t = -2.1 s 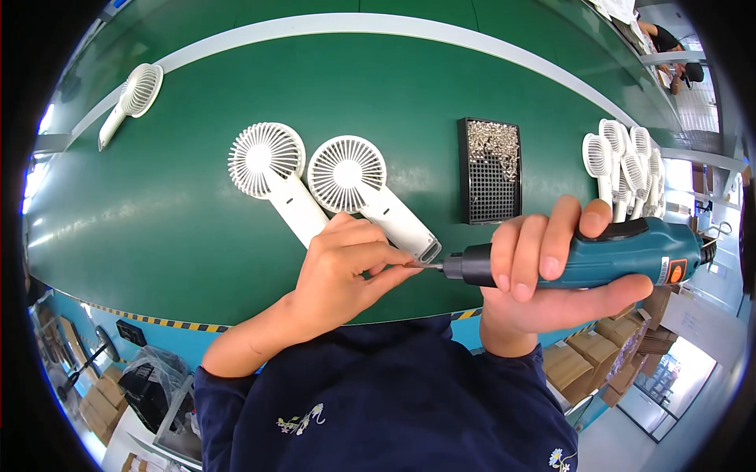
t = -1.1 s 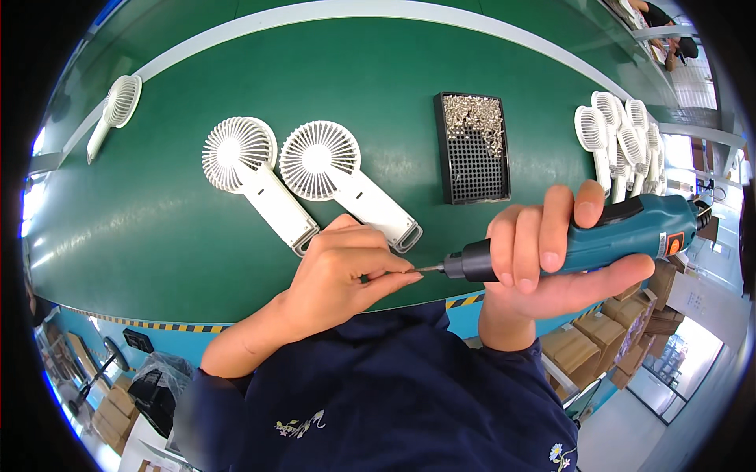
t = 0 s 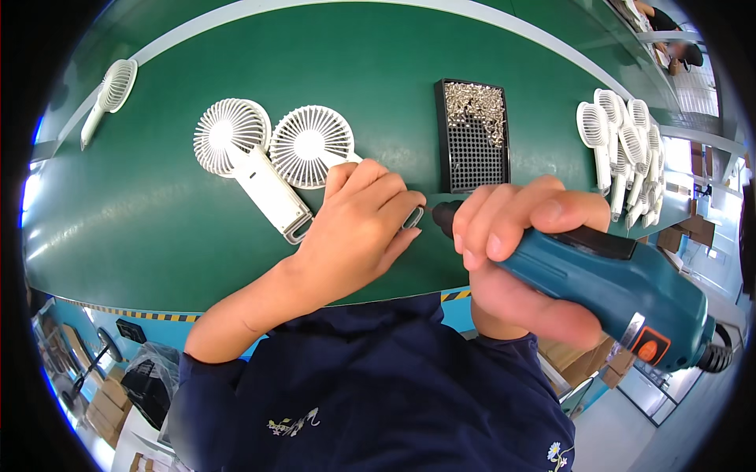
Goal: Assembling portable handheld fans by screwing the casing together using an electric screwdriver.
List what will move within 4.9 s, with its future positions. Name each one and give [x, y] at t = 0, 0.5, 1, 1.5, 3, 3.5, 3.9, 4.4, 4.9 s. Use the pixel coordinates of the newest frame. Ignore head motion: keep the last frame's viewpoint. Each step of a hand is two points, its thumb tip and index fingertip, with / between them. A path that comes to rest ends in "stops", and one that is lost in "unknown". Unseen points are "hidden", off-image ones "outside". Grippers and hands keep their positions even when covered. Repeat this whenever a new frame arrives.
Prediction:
teal electric screwdriver: [585, 274] [576, 261] [565, 279] [598, 206] [601, 228] [598, 214] [588, 319] [563, 300] [563, 283]
left hand: [407, 234]/[417, 205] [405, 225]/[411, 205] [402, 223]/[409, 207] [390, 225]/[410, 200] [423, 245]/[405, 233] [413, 270]/[395, 258] [419, 246]/[413, 222] [411, 241]/[417, 201] [415, 238]/[419, 199]
right hand: [584, 366]/[556, 211] [580, 354]/[533, 191] [486, 363]/[485, 213] [633, 259]/[600, 158] [663, 262]/[635, 193] [627, 253]/[545, 200] [566, 403]/[550, 274] [556, 383]/[534, 245] [564, 361]/[538, 227]

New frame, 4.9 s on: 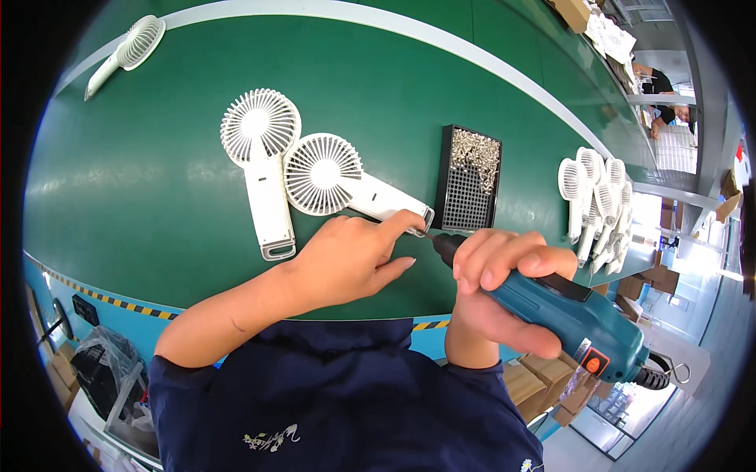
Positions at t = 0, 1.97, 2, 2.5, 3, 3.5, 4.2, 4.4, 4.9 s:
teal electric screwdriver: [549, 307] [587, 201] [587, 201] [592, 189] [551, 303] [535, 282] [522, 335] [584, 271] [583, 211]
white handheld fan: [353, 189] [404, 141] stops
white handheld fan: [265, 166] [269, 162] [266, 162] [350, 195] [355, 184] stops
left hand: [404, 263]/[414, 228] [308, 223]/[305, 148] [304, 227]/[302, 154] [372, 273]/[397, 211] [387, 260]/[407, 203] unknown
right hand: [547, 373]/[533, 261] [614, 224]/[580, 158] [614, 222]/[579, 156] [623, 209]/[581, 150] [601, 363]/[581, 276] [590, 322]/[554, 249] [539, 413]/[524, 305] [615, 333]/[610, 239] [615, 251]/[589, 177]

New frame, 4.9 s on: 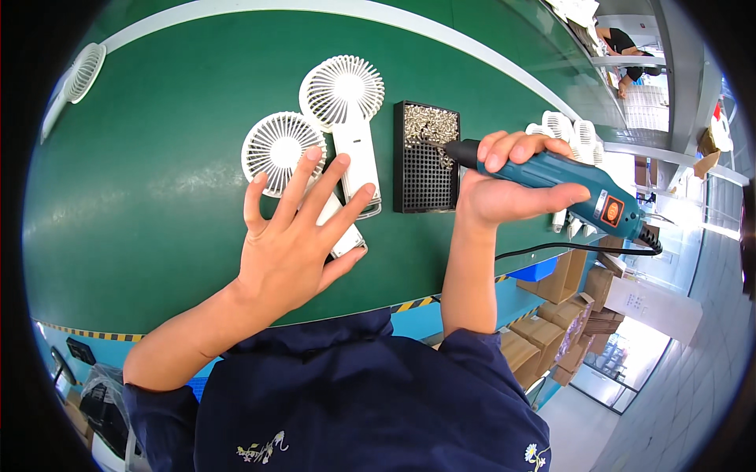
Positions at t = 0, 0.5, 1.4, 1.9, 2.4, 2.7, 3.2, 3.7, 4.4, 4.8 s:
teal electric screwdriver: [553, 179] [560, 242] [542, 248] [521, 325] [469, 360] [440, 378] [441, 242] [401, 246] [364, 238] [367, 187]
white handheld fan: [307, 184] [306, 180] [306, 180] [308, 184] [306, 187] [298, 188] [297, 190] [290, 244] [289, 244] [246, 121]
left hand: [354, 249]/[363, 192] [380, 239]/[395, 207] [373, 266]/[367, 259] [350, 275]/[350, 266] [331, 264]/[335, 256] [333, 261]/[343, 240] [319, 234]/[347, 218] [307, 280]/[323, 242] [294, 269]/[314, 236] [280, 179]/[320, 149]
right hand: [592, 219]/[557, 143] [631, 277]/[611, 205] [611, 269]/[558, 211] [562, 385]/[518, 300] [462, 432]/[425, 318] [429, 443]/[391, 334] [397, 249]/[396, 231] [358, 273]/[358, 268] [327, 265]/[333, 255] [348, 212]/[387, 180]

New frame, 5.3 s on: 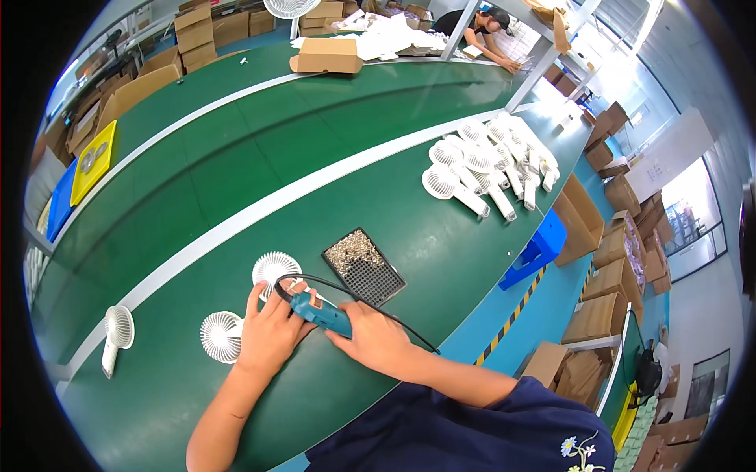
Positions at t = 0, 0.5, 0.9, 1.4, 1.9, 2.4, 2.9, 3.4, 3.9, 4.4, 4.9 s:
teal electric screwdriver: [328, 316] [340, 326] [382, 296] [393, 312] [363, 307] [309, 338] [493, 254] [501, 244] [522, 276] [439, 214] [357, 291]
white handheld fan: [289, 290] [288, 306] [301, 320] [294, 318] [288, 326] [261, 328] [445, 226] stops
white handheld fan: [239, 342] [239, 342] [239, 342] [239, 342] [239, 342] [263, 363] [410, 209] [404, 169] stops
white handheld fan: [117, 337] [117, 337] [117, 337] [117, 337] [117, 337] [117, 337] [117, 337] [117, 337] [121, 334] [194, 352] [259, 284]
left hand: [311, 325]/[309, 297] [325, 336]/[324, 312] [331, 339]/[333, 310] [324, 321]/[320, 322] [320, 327]/[318, 324] [260, 381]/[264, 362] [391, 218]/[409, 211] [404, 178]/[411, 175] [141, 313]/[113, 288] [193, 352]/[204, 351] [278, 291]/[278, 280]
right hand: [333, 337]/[346, 307] [343, 345]/[354, 321] [357, 322]/[362, 319] [359, 338]/[366, 328] [340, 335]/[345, 323] [306, 365]/[302, 354] [480, 259]/[473, 253] [485, 238]/[488, 240] [545, 239]/[523, 236] [492, 233]/[438, 169] [376, 297]/[358, 274]

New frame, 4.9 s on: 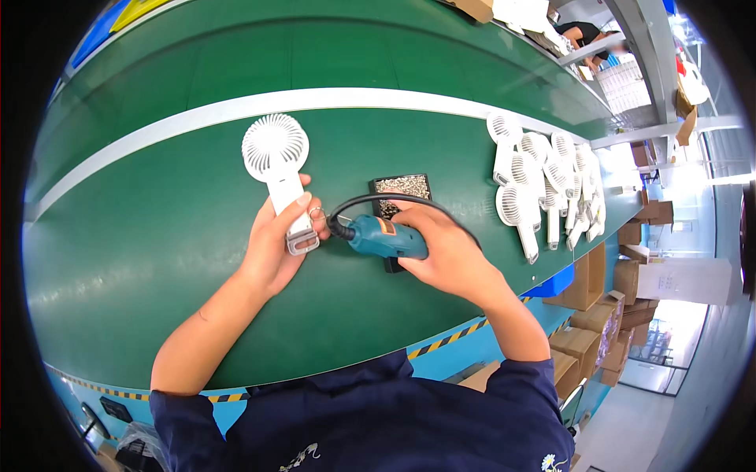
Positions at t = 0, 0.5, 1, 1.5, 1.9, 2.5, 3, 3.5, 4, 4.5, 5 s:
teal electric screwdriver: [390, 240] [383, 289] [406, 328] [431, 329] [430, 227] [383, 298] [497, 234] [500, 253] [496, 243] [512, 247] [480, 237]
white handheld fan: [282, 179] [292, 184] [337, 154] [342, 134] [320, 191] [355, 170] [322, 169] [273, 211] [276, 211] [308, 224] [295, 235]
black screw tray: [404, 215] [404, 215] [402, 237] [394, 226] [389, 227] [397, 223] [371, 226] [365, 221] stops
left hand: [302, 198]/[305, 183] [331, 215]/[331, 192] [368, 200]/[355, 173] [366, 179]/[356, 155] [355, 230]/[342, 206] [370, 217]/[358, 189] [341, 216]/[331, 188] [299, 226]/[308, 214] [319, 244]/[312, 233] [351, 282]/[335, 256] [340, 287]/[323, 268]
right hand: [406, 255]/[401, 221] [408, 289]/[400, 266] [429, 311]/[419, 297] [444, 317]/[438, 300] [413, 247]/[409, 229] [401, 311]/[404, 282] [479, 252]/[467, 225] [543, 298]/[498, 210] [544, 278]/[492, 213] [552, 267]/[503, 213] [530, 262]/[467, 211]

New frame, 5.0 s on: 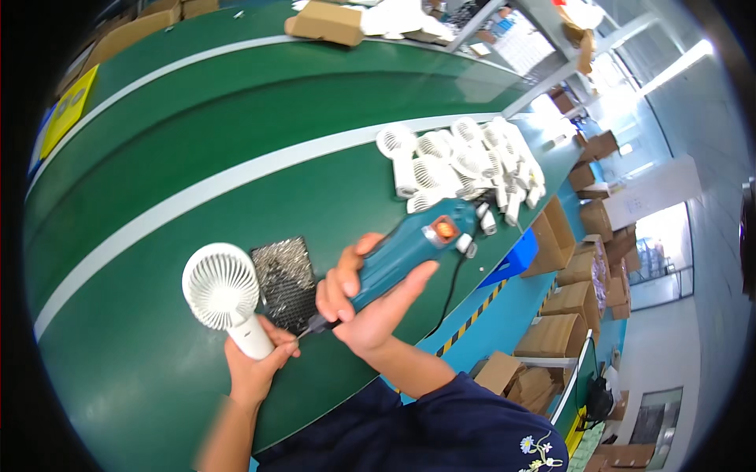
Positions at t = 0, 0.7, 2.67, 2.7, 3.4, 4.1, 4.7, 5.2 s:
teal electric screwdriver: [390, 262] [344, 351] [405, 281] [411, 278] [405, 262] [400, 266] [416, 246] [419, 247]
white handheld fan: [234, 309] [226, 288] [224, 290] [226, 287] [243, 306] [259, 310] [296, 287] [303, 287]
left hand: [293, 342]/[274, 329] [227, 297]/[256, 294] [275, 312]/[259, 301] [277, 314]/[261, 301] [301, 347]/[277, 325] [312, 356]/[300, 340] [331, 345]/[315, 320] [333, 346]/[320, 322]
right hand: [453, 267]/[368, 243] [432, 395]/[311, 326] [478, 302]/[386, 243] [484, 300]/[394, 241] [457, 273]/[372, 247] [460, 257]/[373, 240] [456, 233]/[394, 220] [455, 235]/[394, 223]

